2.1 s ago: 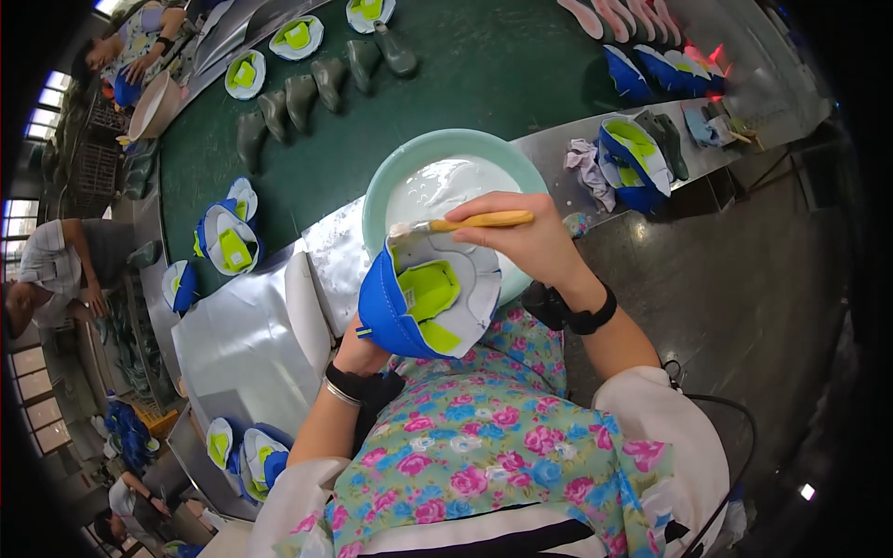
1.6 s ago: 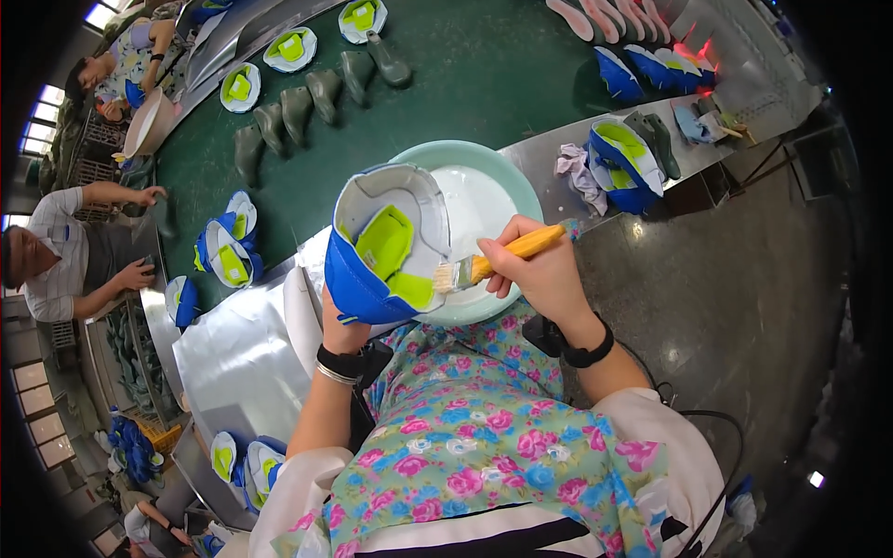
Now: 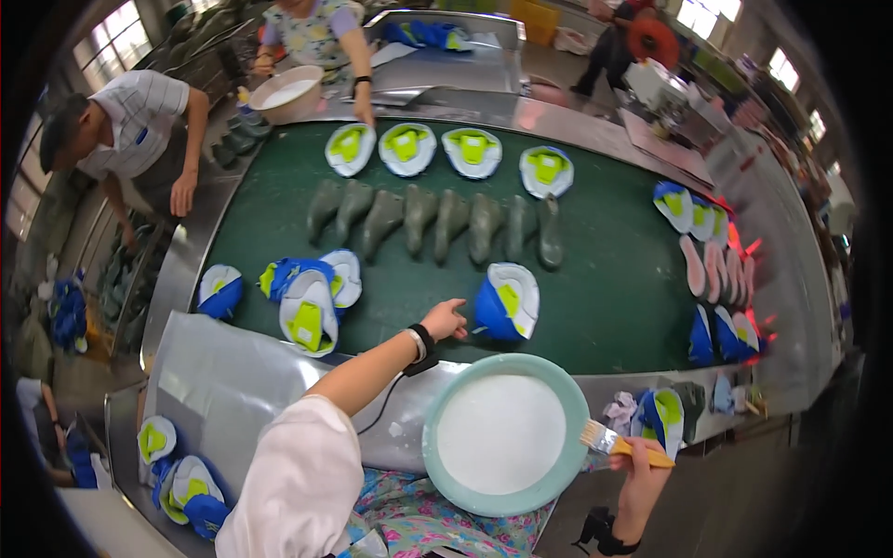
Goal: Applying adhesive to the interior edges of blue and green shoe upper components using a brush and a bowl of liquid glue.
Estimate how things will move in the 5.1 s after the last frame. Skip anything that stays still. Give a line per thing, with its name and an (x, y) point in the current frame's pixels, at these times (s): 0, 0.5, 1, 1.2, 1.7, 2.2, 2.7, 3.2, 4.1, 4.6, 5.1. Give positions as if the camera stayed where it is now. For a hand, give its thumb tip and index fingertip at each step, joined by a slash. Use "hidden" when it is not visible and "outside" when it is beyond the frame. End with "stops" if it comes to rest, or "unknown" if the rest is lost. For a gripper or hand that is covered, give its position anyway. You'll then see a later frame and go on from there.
wooden-handled glue brush: (624, 446) (641, 459) (654, 465) (666, 474) (663, 469) (661, 472) (669, 502) (663, 483) (518, 554) outside (549, 454)
dark green shoe last: (353, 208) (355, 199) (453, 163) (592, 207) (626, 243) stops
dark green shoe last: (324, 208) (324, 208) (324, 208) (324, 208) (324, 208) (407, 161) (603, 227) (612, 238) stops
blue and green shoe upper: (340, 278) (340, 278) (340, 278) (340, 278) (340, 278) (340, 278) (340, 278) (340, 278) (491, 422) (459, 464) outside
left hand: (462, 317)/(467, 305) (356, 222)/(344, 212) (447, 197)/(436, 192) (572, 230)/(560, 213) (436, 181)/(427, 168) (406, 190)/(404, 184) (604, 244)/(593, 240) (351, 312)/(345, 288) (459, 556)/(478, 557) (460, 534)/(460, 469) outside
right hand: (637, 442)/(628, 441) (669, 447)/(647, 452) (679, 458)/(657, 469) (688, 468)/(668, 477) (693, 460)/(672, 471) (688, 460)/(667, 475) (690, 495)/(673, 505) (679, 464)/(663, 470) outside/(508, 516) outside (549, 452)/(550, 449)

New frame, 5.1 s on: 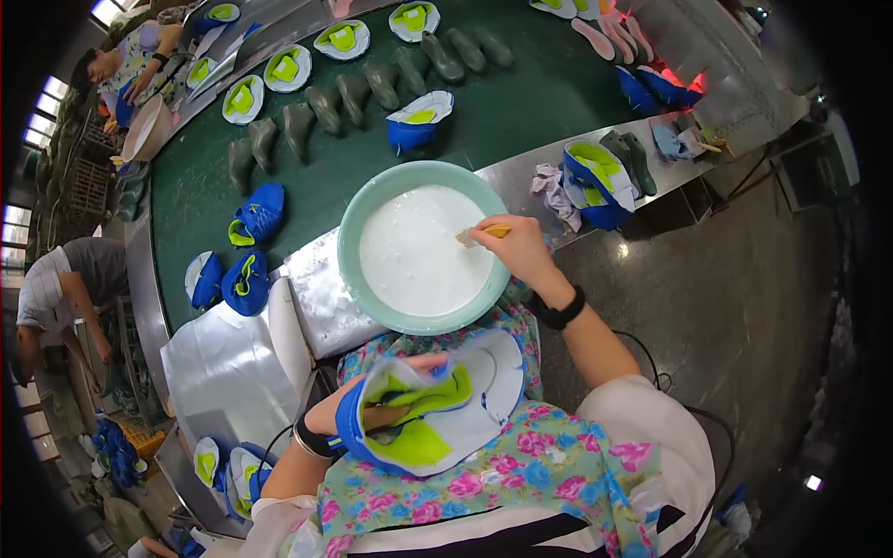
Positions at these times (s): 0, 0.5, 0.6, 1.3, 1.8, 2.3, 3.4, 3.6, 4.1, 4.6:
wooden-handled glue brush: (484, 233) (432, 237) (425, 236) (457, 247) (522, 201) (634, 237) (399, 263) (412, 304) (482, 264) (437, 243)
blue and green shoe upper: (430, 405) (398, 302) (401, 301) (353, 258) (473, 287) (509, 88) (519, 85) stops
blue and green shoe upper: (258, 215) (258, 215) (258, 215) (258, 215) (258, 215) (258, 215) (310, 186) (332, 214) (360, 420) (353, 340)
left hand: (410, 421)/(430, 383) (367, 327)/(359, 287) (368, 321)/(363, 283) (321, 283)/(321, 264) (455, 271)/(463, 275) (505, 103)/(498, 91) (275, 213)/(310, 204) (288, 252)/(336, 231) (357, 421)/(368, 379) (332, 356)/(334, 333)
right hand: (480, 229)/(484, 229) (437, 247)/(432, 233) (429, 246)/(424, 232) (451, 241)/(455, 243) (522, 208)/(519, 210) (644, 234)/(640, 234) (367, 276)/(361, 223) (377, 319)/(363, 268) (466, 239)/(476, 240) (433, 252)/(435, 239)

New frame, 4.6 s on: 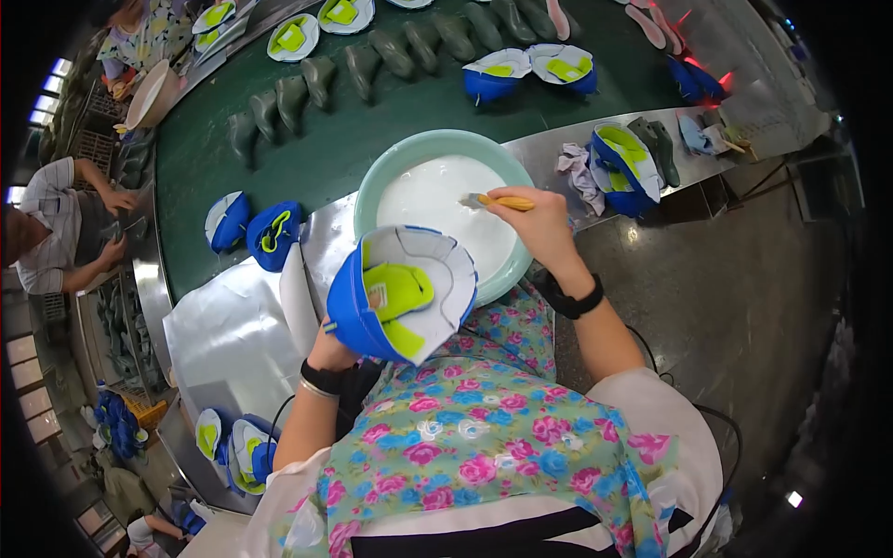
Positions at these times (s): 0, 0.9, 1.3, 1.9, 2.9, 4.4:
wooden-handled glue brush: (495, 202) (506, 244) (464, 243) (620, 169) (555, 187) (461, 231)
blue and green shoe upper: (400, 294) (399, 223) (455, 277) (438, 73) (482, 81) (482, 81)
blue and green shoe upper: (274, 234) (274, 234) (274, 234) (274, 234) (282, 220) (367, 348)
left hand: (373, 311)/(373, 288) (377, 254)/(369, 224) (416, 245)/(442, 257) (414, 81)/(422, 75) (270, 234)/(261, 230) (351, 367)/(355, 328)
right hand: (491, 211)/(493, 198) (500, 240)/(506, 243) (490, 235)/(480, 217) (630, 163)/(623, 167) (559, 150)/(543, 167) (458, 235)/(461, 225)

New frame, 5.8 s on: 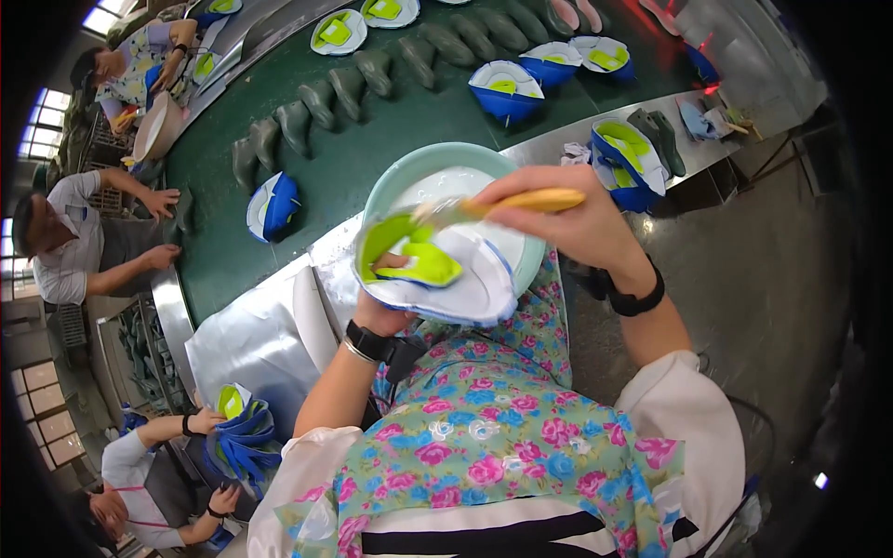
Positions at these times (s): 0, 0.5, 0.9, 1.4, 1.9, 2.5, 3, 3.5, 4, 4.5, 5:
wooden-handled glue brush: (500, 206) (577, 212) (588, 208) (582, 203) (422, 227) (455, 416) (443, 384) (480, 241) (407, 247) (429, 297) (424, 244)
blue and green shoe upper: (435, 271) (450, 217) (431, 91) (447, 102) stops
blue and green shoe upper: (272, 206) (272, 206) (272, 206) (275, 198) (245, 221) (336, 374) (369, 337) (376, 370) (373, 314) (338, 288) (339, 321)
left hand: (398, 255)/(421, 241) (410, 210)/(422, 189) (412, 108)/(420, 105) (296, 222)/(279, 213) (237, 263)/(233, 265) (300, 356)/(297, 345) (397, 377)/(336, 300) (361, 378)/(369, 362) (354, 329)/(353, 305) (327, 309)/(326, 288) (318, 309)/(324, 288)
right hand: (503, 220)/(496, 207) (574, 207)/(572, 207) (591, 200)/(587, 201) (594, 169)/(582, 187) (386, 254)/(364, 194) (426, 428)/(390, 386) (429, 413)/(401, 377) (473, 235)/(480, 233) (411, 260)/(405, 241) (419, 294)/(429, 297) (416, 252)/(416, 242)

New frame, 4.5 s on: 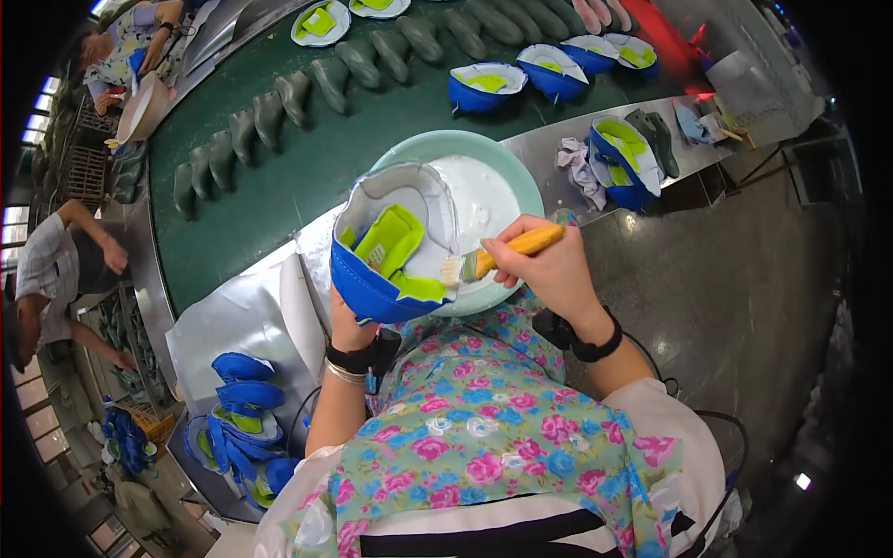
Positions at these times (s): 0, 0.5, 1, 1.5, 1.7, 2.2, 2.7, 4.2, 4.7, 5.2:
wooden-handled glue brush: (500, 252) (513, 195) (527, 224) (591, 207) (582, 201) (608, 188) (615, 238) (565, 255) (532, 213) (457, 264)
blue and green shoe upper: (395, 244) (403, 272) (468, 285) (403, 90) (432, 116) (471, 97) stops
blue and green shoe upper: hidden hidden hidden hidden hidden hidden hidden (271, 245) (268, 258) (281, 182)
stack of blue shoe uppers: (246, 384) (246, 384) (246, 384) (246, 384) (246, 384) (246, 384) (246, 384) (258, 301) (239, 302) (239, 302)
left hand: (367, 273)/(364, 251) (360, 271)/(366, 250) (440, 274)/(454, 279) (375, 91)/(382, 81) (406, 120)/(406, 103) (240, 266)/(234, 249) (290, 374)/(237, 368) (241, 253)/(248, 246) (270, 265)/(266, 228) (263, 243)/(267, 218)
right hand: (492, 249)/(498, 253) (505, 202)/(503, 194) (527, 226)/(523, 223) (600, 195)/(594, 200) (591, 189)/(586, 196) (635, 135)/(611, 165) (621, 181)/(600, 217) (566, 193)/(555, 227) (513, 174)/(510, 201) (410, 261)/(408, 235)

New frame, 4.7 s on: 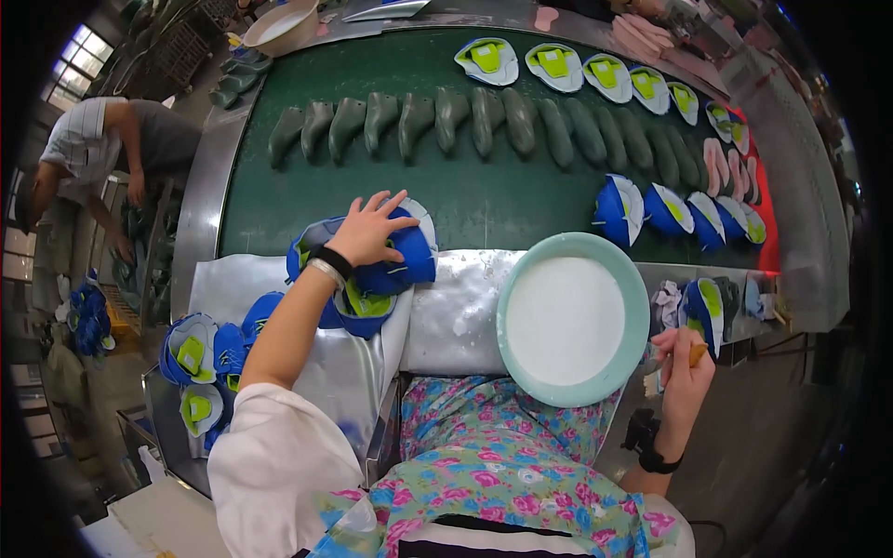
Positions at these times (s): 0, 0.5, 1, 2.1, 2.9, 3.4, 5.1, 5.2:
wooden-handled glue brush: (679, 365) (639, 385) (567, 415) (603, 329) (631, 389) (674, 350) (701, 343) (693, 345)
blue and green shoe upper: (400, 248) (501, 209) (636, 388) (581, 416) (593, 351) (604, 362) (668, 207) (668, 207)
blue and green shoe upper: hidden hidden (508, 205) (508, 205) (508, 205) (508, 205) (495, 186) (501, 183)
left hand: (398, 256)/(416, 220) (425, 241)/(445, 221) (497, 399)/(536, 390) (513, 390)/(512, 354) (528, 324)/(527, 303) (529, 332)/(540, 321) (473, 176)/(479, 164) (477, 178)/(483, 163)
right hand: (684, 333)/(669, 348) (610, 366)/(625, 348) (545, 418)/(561, 388) (599, 331)/(604, 325) (627, 382)/(629, 389) (669, 347)/(672, 343) (690, 321)/(686, 316) (676, 325)/(680, 312)

